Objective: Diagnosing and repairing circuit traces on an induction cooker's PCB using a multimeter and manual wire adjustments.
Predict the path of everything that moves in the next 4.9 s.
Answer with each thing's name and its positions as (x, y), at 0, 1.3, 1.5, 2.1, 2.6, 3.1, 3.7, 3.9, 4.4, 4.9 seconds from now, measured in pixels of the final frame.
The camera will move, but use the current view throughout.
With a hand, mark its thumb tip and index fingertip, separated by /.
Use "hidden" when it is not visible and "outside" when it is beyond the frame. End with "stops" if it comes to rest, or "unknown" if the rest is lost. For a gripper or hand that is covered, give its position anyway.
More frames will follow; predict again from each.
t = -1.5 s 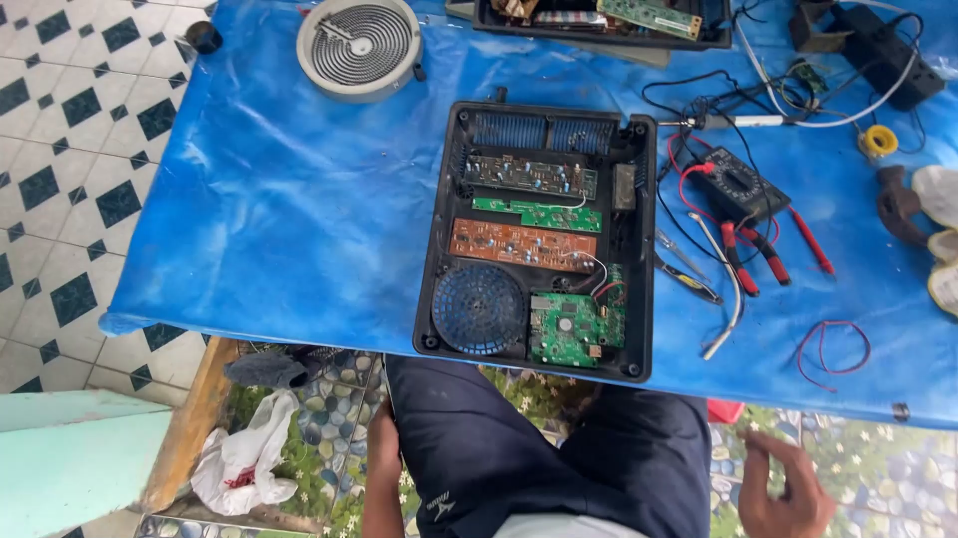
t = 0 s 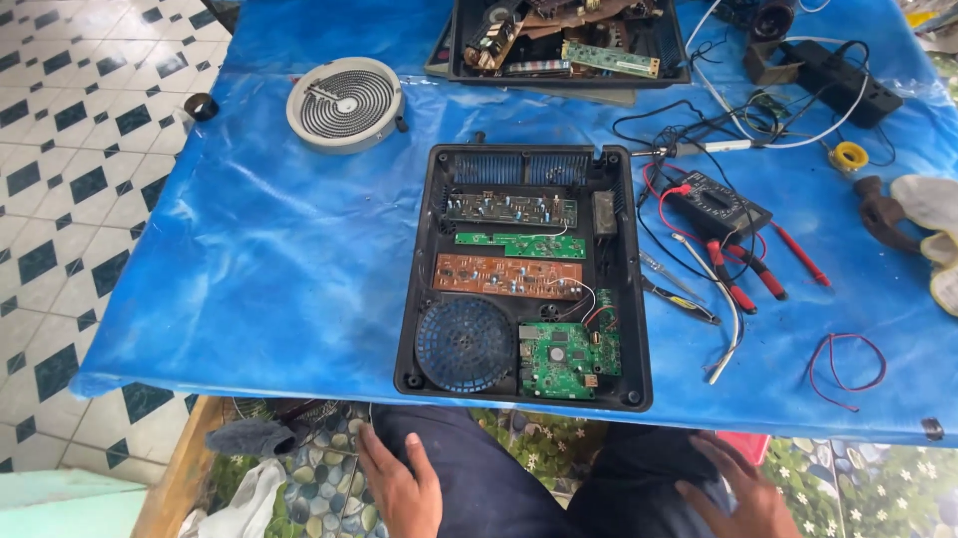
short thin dark wire: hidden hidden hidden (772, 340) (766, 342) (807, 362) (755, 447) (710, 440) (690, 436) (684, 448)
left hand: (409, 436)/(364, 425) (434, 359)/(423, 332) (437, 371)/(419, 341) (448, 473)/(465, 478) (531, 468)/(545, 489) (568, 481)/(577, 469) (665, 458)/(650, 403) (681, 436)/(684, 401) (684, 435)/(703, 441) (683, 450)/(695, 457)
right hand: (681, 488)/(692, 436) (759, 316)/(768, 290) (775, 319)/(786, 292) (749, 338)/(741, 312) (748, 353)/(737, 333) (846, 382)/(846, 379) (788, 463)/(795, 472) (751, 465)/(755, 471) (704, 445)/(704, 455) (694, 444)/(683, 436)

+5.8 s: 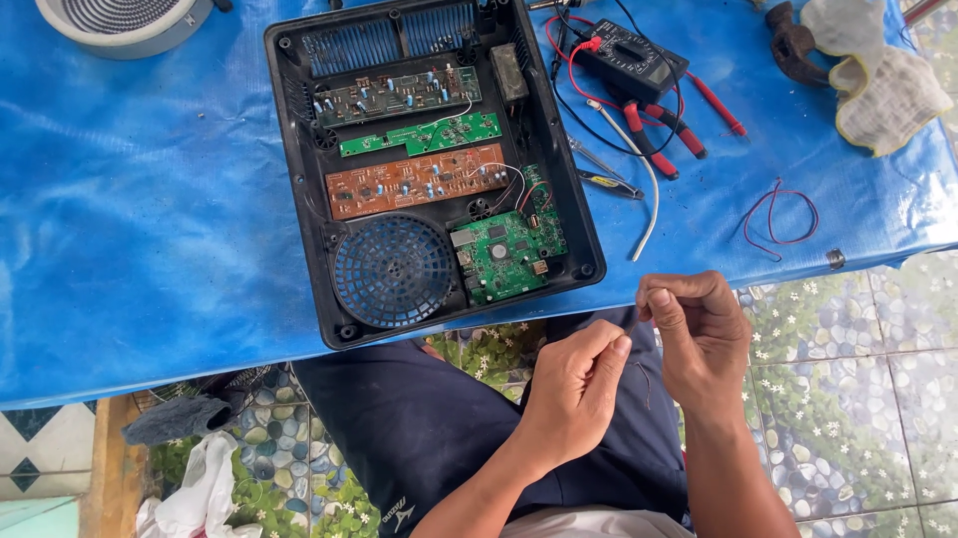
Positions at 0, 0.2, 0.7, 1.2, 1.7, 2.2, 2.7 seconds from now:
short thin dark wire: (636, 323) (647, 325) (707, 327) (695, 311) (787, 180) stops
left hand: (623, 341)/(610, 376) (629, 348)/(617, 383) (645, 389)/(620, 420) (625, 385)/(612, 414) (499, 389)/(494, 405) (498, 375)/(486, 388) (496, 375)/(486, 386)
right hand: (658, 293)/(655, 295) (683, 278)/(688, 287) (812, 236)/(815, 251) (835, 201)/(837, 219) (851, 66)/(896, 42) outside outside

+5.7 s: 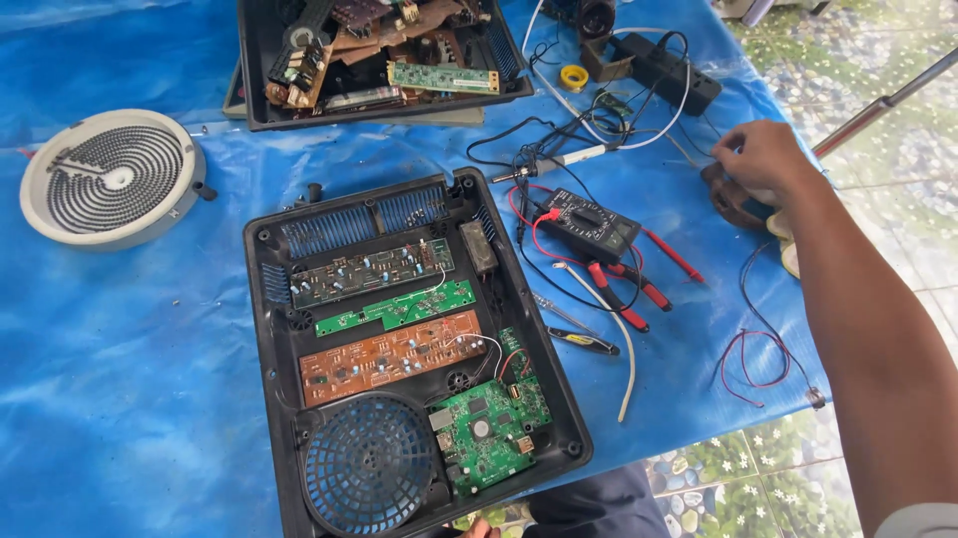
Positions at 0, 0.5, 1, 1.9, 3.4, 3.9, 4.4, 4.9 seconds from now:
long thin black wire: (700, 145) (726, 146) (901, 90) outside outside outside outside outside
right hand: (714, 149)/(718, 155) (734, 159)/(734, 162) (929, 60)/(935, 60) (741, 465)/(733, 448) outside outside (758, 521)/outside (850, 458)/(802, 450)

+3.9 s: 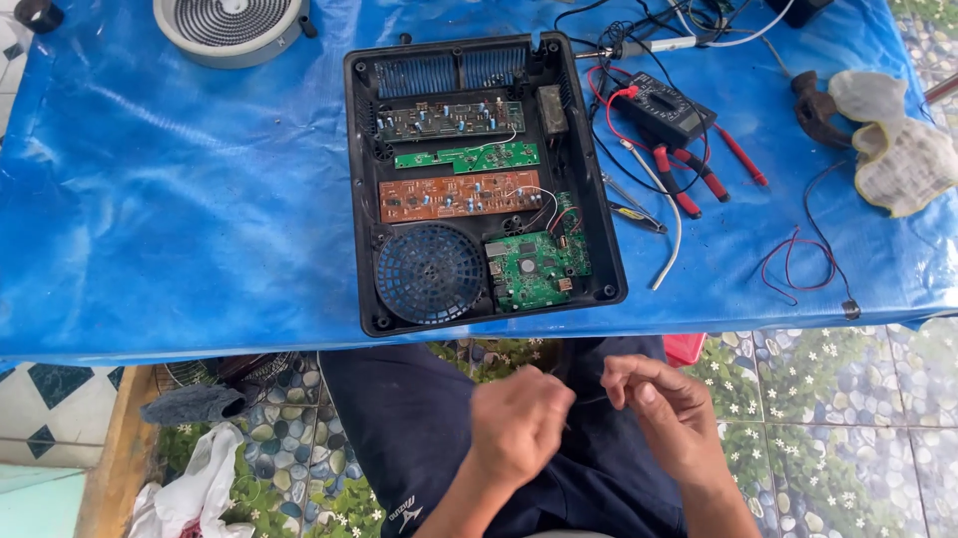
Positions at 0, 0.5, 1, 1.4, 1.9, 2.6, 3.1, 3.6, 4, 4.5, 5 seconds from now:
black multimeter with test leads: (663, 111) (663, 111) (663, 111) (663, 111) (663, 111) (663, 111) (663, 111) (664, 104) (830, 39) hidden hidden
long thin black wire: (591, 398) (693, 397) (774, 372) (804, 360) (852, 283) (929, 158) stops
red test probe: (741, 155) (741, 155) (741, 155) (741, 155) (741, 155) (741, 155) (783, 122) (821, 112) stops
left hand: (560, 391)/(566, 401) (608, 446)/(570, 456) (639, 465)/(600, 472) (639, 457)/(598, 465) (497, 418)/(484, 438) (504, 407)/(490, 426) (506, 406)/(492, 424) (506, 406)/(491, 424) stops
right hand: (642, 392)/(610, 362) (773, 338)/(739, 356) (875, 305)/(830, 301) (935, 275)/(892, 262) outside (771, 180)/(770, 163) (808, 134)/(812, 120) (669, 128)/(696, 83) (807, 70)/(875, 21) unknown

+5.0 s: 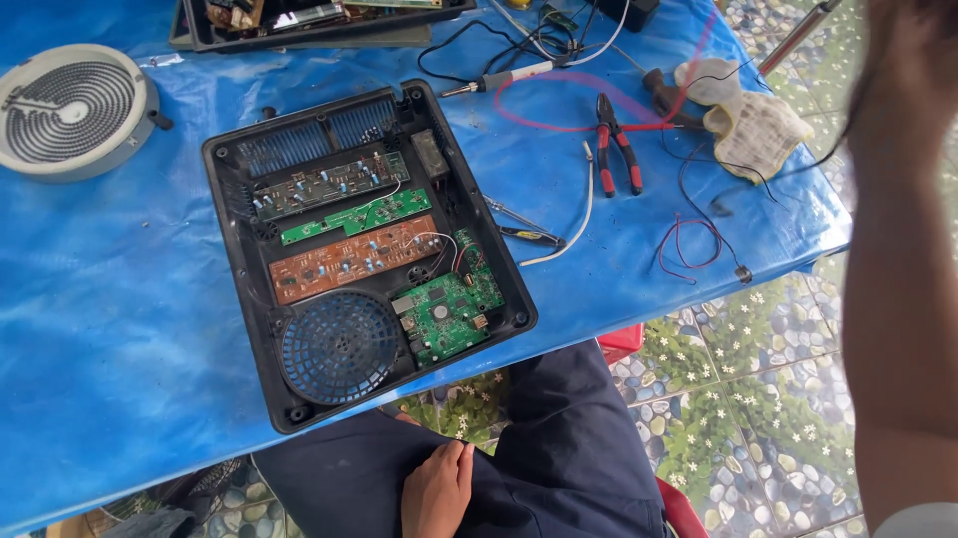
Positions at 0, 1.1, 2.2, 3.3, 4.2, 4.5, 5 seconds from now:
black multimeter with test leads: hidden (641, 144) (641, 144) (653, 127) (841, 25) (864, 54) (905, 50)
black test probe: (493, 132) (493, 132) hidden (502, 453) hidden hidden hidden
left hand: (470, 447)/(461, 471) (469, 449)/(462, 471) (577, 439)/(565, 379) (464, 433)/(480, 471) (472, 433)/(437, 374) (522, 429)/(448, 360) (703, 264)/(648, 178)
right hand: outside (617, 247)/(607, 229) (644, 302)/(632, 359) (642, 154)/(668, 108) outside outside/(852, 6) outside

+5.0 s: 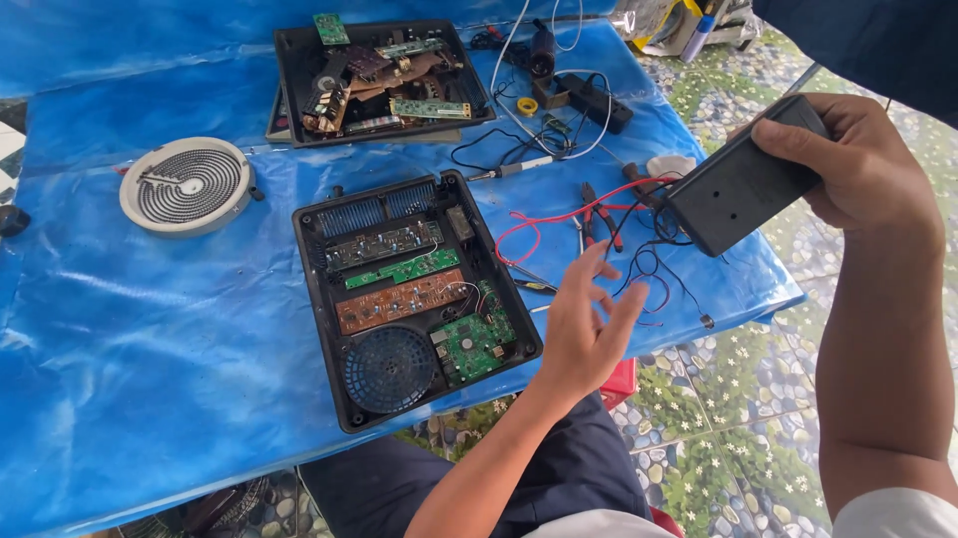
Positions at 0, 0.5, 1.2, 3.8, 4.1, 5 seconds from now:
black multimeter with test leads: (748, 176) (782, 153) (764, 166) hidden (817, 142) (837, 137)
left hand: (636, 291)/(609, 244) (639, 272)/(604, 229) (659, 257)/(658, 274) (672, 229)/(665, 246) (674, 242)/(685, 276) (738, 214)/(710, 167)
right hand: (759, 131)/(747, 133) (814, 96)/(799, 114) (795, 114)/(786, 134) unknown

